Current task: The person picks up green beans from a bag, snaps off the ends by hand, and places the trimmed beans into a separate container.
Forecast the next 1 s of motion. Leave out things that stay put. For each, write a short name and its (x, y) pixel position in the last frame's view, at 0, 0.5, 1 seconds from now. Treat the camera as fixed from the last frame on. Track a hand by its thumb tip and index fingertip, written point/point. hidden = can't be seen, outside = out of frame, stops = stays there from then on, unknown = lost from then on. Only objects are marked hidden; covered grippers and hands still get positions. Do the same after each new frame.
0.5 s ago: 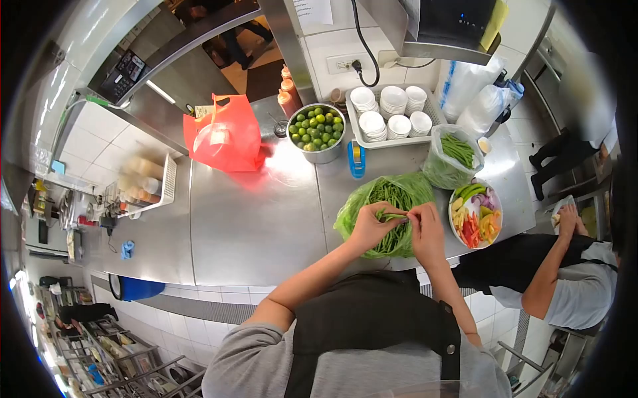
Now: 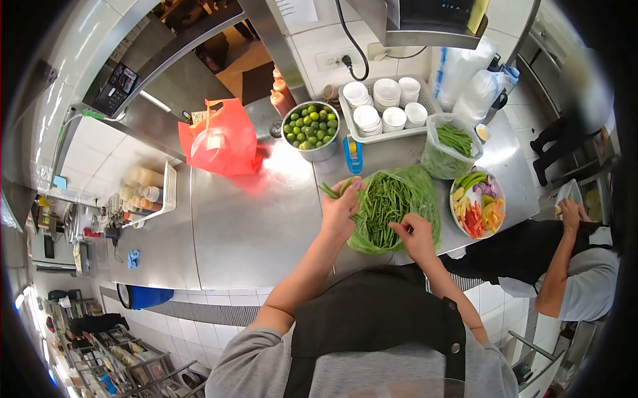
small bunch of green bean pieces: (336, 192) (350, 198) (346, 200)
left hand: (357, 182)/(358, 183) (370, 191)/(370, 190) (365, 191)/(363, 190)
right hand: (396, 225)/(401, 226) (380, 224)/(381, 215) (380, 223)/(383, 225)

